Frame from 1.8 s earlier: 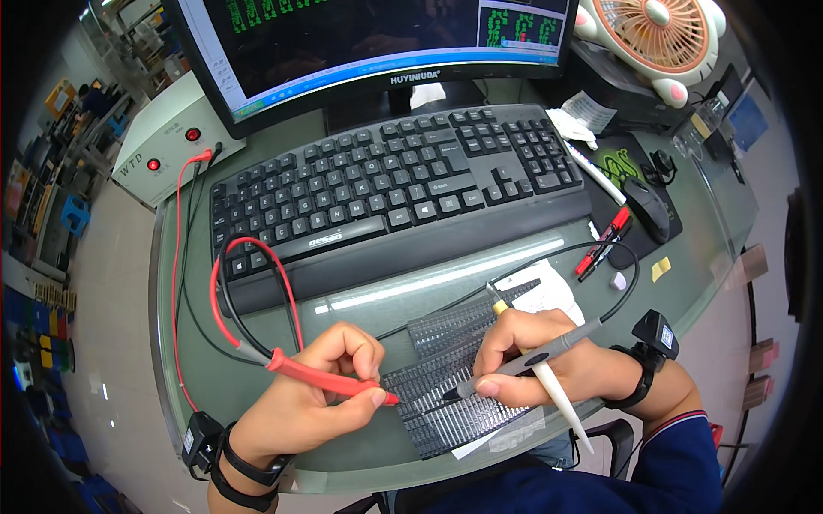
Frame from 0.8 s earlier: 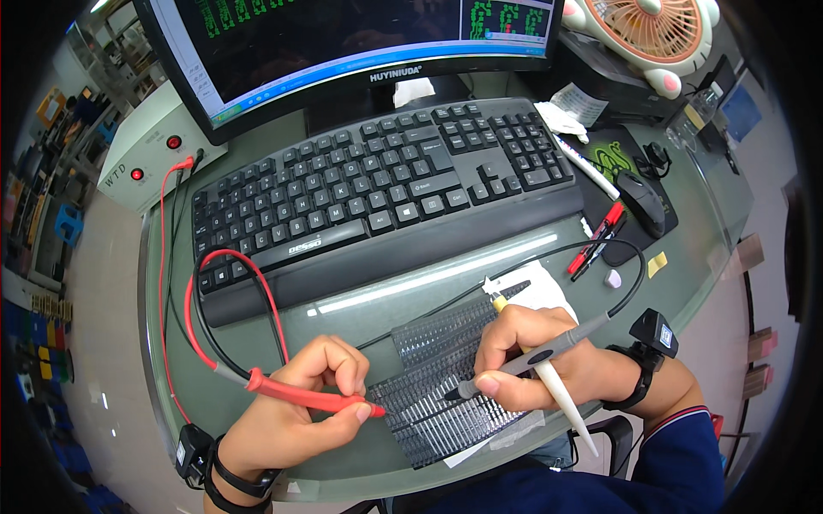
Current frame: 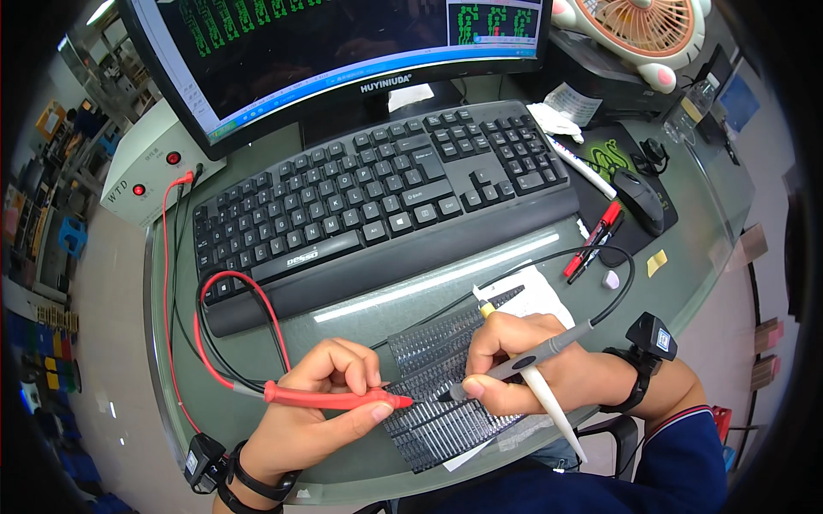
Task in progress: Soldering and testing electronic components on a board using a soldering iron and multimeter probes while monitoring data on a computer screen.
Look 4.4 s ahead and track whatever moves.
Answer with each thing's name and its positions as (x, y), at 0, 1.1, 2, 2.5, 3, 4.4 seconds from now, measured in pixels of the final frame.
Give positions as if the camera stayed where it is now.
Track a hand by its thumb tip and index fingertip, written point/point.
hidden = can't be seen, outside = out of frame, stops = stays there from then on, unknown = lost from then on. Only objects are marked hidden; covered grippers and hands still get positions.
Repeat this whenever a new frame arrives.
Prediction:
red test probe: (337, 400) (348, 380) (345, 395) (340, 390) stops
grey test probe: (522, 362) (501, 347) (518, 353) stops
left hand: (388, 408)/(358, 388) (395, 392)/(368, 374) (398, 399)/(369, 384) (392, 396)/(365, 378) stops
right hand: (467, 392)/(484, 372) (458, 377)/(471, 360) (466, 388)/(482, 367) stops

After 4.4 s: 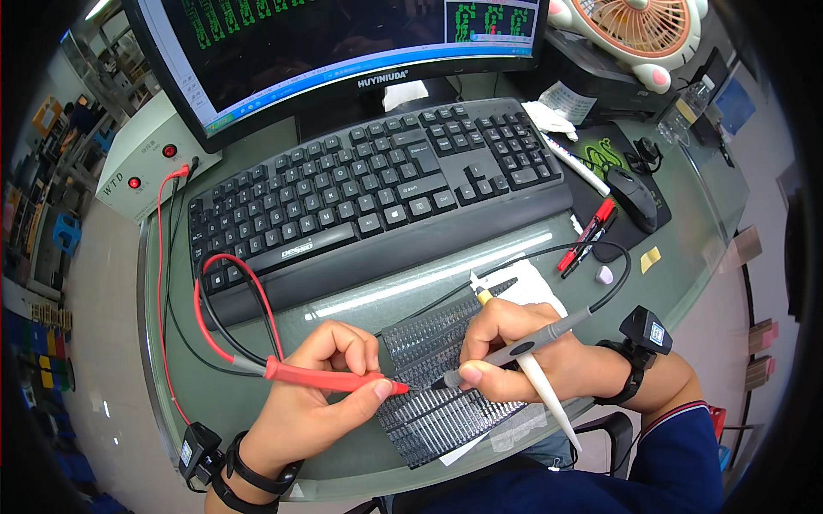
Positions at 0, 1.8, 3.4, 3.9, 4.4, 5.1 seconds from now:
grey test probe: (517, 348) (487, 317) hidden (315, 364) (315, 357) (315, 346)
white pen-shaped blade tool: (532, 371) (505, 358) (515, 438) (516, 439) (514, 440) (624, 266)
left hand: (388, 385)/(360, 370) (396, 385)/(384, 344) unknown
right hand: (463, 379)/(478, 361) (429, 358)/(445, 326) (462, 415)/(476, 411) (465, 416)/(475, 415) (464, 419)/(475, 416) (545, 240)/(530, 212)

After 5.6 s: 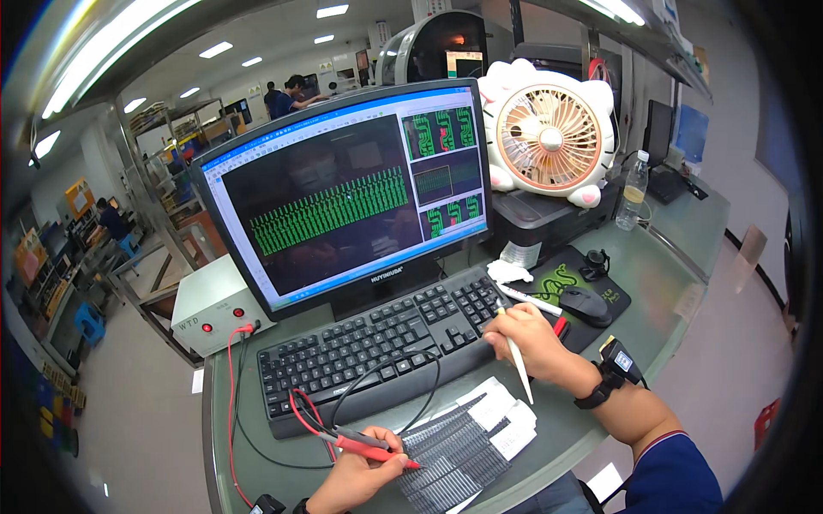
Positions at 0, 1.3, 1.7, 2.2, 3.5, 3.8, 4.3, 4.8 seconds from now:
red test probe: (373, 452) (370, 447) (350, 444) (386, 409) (415, 419) (421, 420) stops
grey test probe: (360, 438) (353, 432) (334, 426) (374, 386) (398, 394) stops
white pen-shaped blade tool: (517, 356) (516, 421) (504, 452) (532, 416) (592, 318) stops
left hand: (408, 459)/(397, 450) (403, 455)/(391, 442) (380, 442)/(371, 441) (408, 394)/(423, 411) (441, 414)/(439, 411) (447, 416)/(445, 414) stops
right hand: (488, 342)/(490, 337) (495, 443)/(479, 411) (502, 479)/(473, 443) (501, 429)/(499, 395) (579, 319)/(575, 298) stops

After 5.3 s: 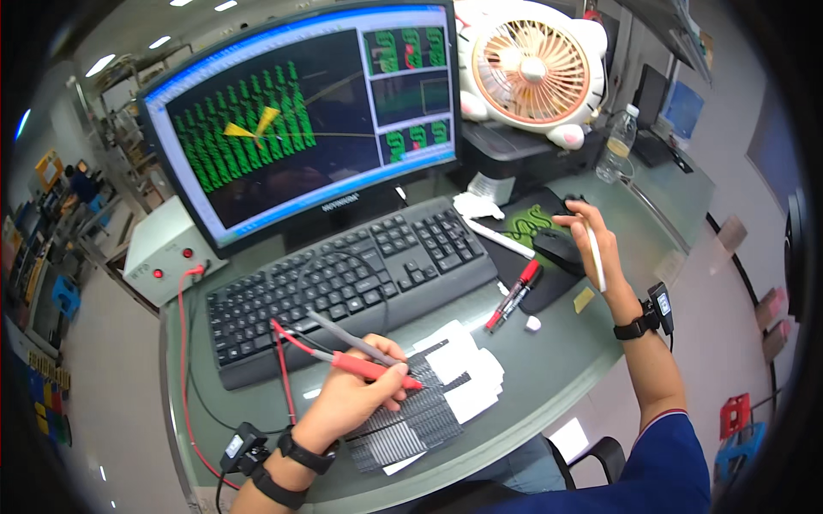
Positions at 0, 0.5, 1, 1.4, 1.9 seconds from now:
white pen-shaped blade tool: (594, 252) (516, 391) (509, 403) stops
left hand: (405, 367)/(401, 361) (403, 374)/(397, 368) (403, 376)/(400, 370) (394, 370)/(384, 365) (398, 381)/(389, 370)
right hand: (570, 228)/(568, 206) (473, 401)/(474, 392) (463, 410)/(468, 399) stops

